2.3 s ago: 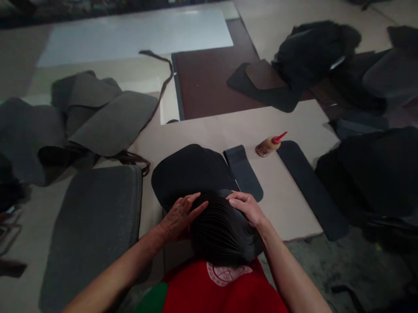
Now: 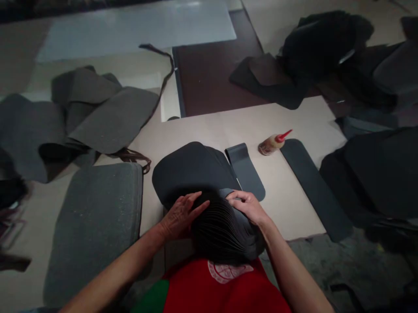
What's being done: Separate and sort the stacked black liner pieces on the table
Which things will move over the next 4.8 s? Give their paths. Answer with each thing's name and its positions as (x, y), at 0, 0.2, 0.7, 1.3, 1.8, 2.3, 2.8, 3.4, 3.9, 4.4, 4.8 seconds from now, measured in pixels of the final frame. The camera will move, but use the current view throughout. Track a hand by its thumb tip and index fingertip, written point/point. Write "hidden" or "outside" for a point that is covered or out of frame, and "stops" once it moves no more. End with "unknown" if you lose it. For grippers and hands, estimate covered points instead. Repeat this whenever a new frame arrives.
right hand: (229, 202)/(227, 203) (230, 202)/(227, 202) (229, 202)/(228, 204) (229, 204)/(227, 205) (228, 204)/(226, 205) (228, 205)/(227, 207) (229, 205)/(226, 207) (228, 206)/(225, 207) (227, 208)/(225, 207) (226, 209)/(225, 210) (229, 211)/(225, 214)

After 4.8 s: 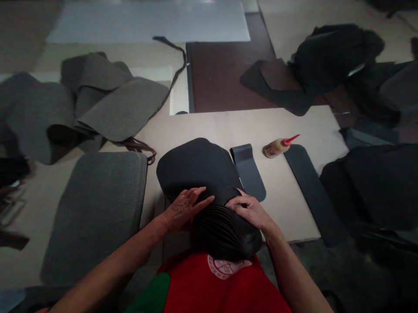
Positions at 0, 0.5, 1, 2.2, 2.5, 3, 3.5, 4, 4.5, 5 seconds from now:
right hand: (231, 207)/(227, 210) (230, 207)/(227, 209) (232, 210)/(228, 211) (230, 210)/(226, 206) (232, 212)/(226, 213) (231, 209)/(224, 206) (230, 213)/(226, 217) (230, 215)/(224, 214) (231, 214)/(223, 214) (230, 217)/(226, 220)

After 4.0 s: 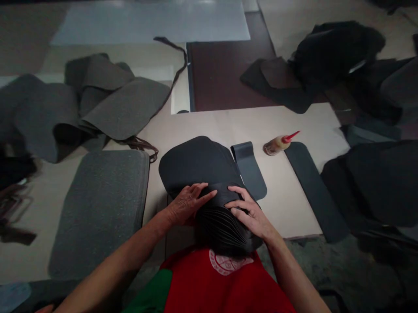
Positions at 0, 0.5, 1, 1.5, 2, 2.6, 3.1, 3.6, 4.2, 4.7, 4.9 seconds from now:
left hand: (200, 221)/(214, 192) (202, 224)/(215, 191) (202, 226)/(215, 191) (202, 226)/(215, 190) (203, 227)/(215, 191) (203, 226)/(215, 191) (203, 225)/(215, 191) (202, 224)/(217, 187) (201, 224)/(218, 184) stops
right hand: (232, 210)/(225, 209) (232, 209)/(224, 210) (231, 212)/(228, 215) (232, 217)/(226, 216) (231, 215)/(228, 216) (233, 217)/(227, 218) (233, 214)/(224, 214) (233, 211)/(227, 211) (236, 210)/(229, 209) (236, 205)/(229, 200) (238, 208)/(228, 210)

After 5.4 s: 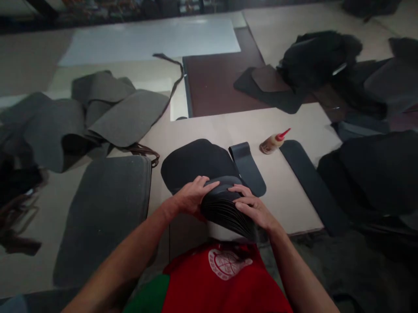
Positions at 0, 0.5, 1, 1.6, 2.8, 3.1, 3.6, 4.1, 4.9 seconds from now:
right hand: (236, 205)/(231, 208) (235, 208)/(232, 208) (234, 205)/(233, 207) (235, 206)/(227, 207) (235, 210)/(231, 212) (237, 204)/(229, 204) (235, 209)/(229, 209) (234, 217)/(229, 218) (234, 214)/(232, 221)

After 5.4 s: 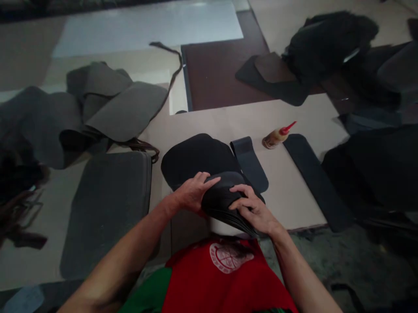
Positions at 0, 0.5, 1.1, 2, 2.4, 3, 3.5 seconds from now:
right hand: (239, 207)/(231, 211) (236, 211)/(229, 213) (235, 218)/(231, 217) (237, 213)/(230, 214) (237, 223)/(232, 221) (238, 212)/(229, 213) (235, 219)/(234, 219)

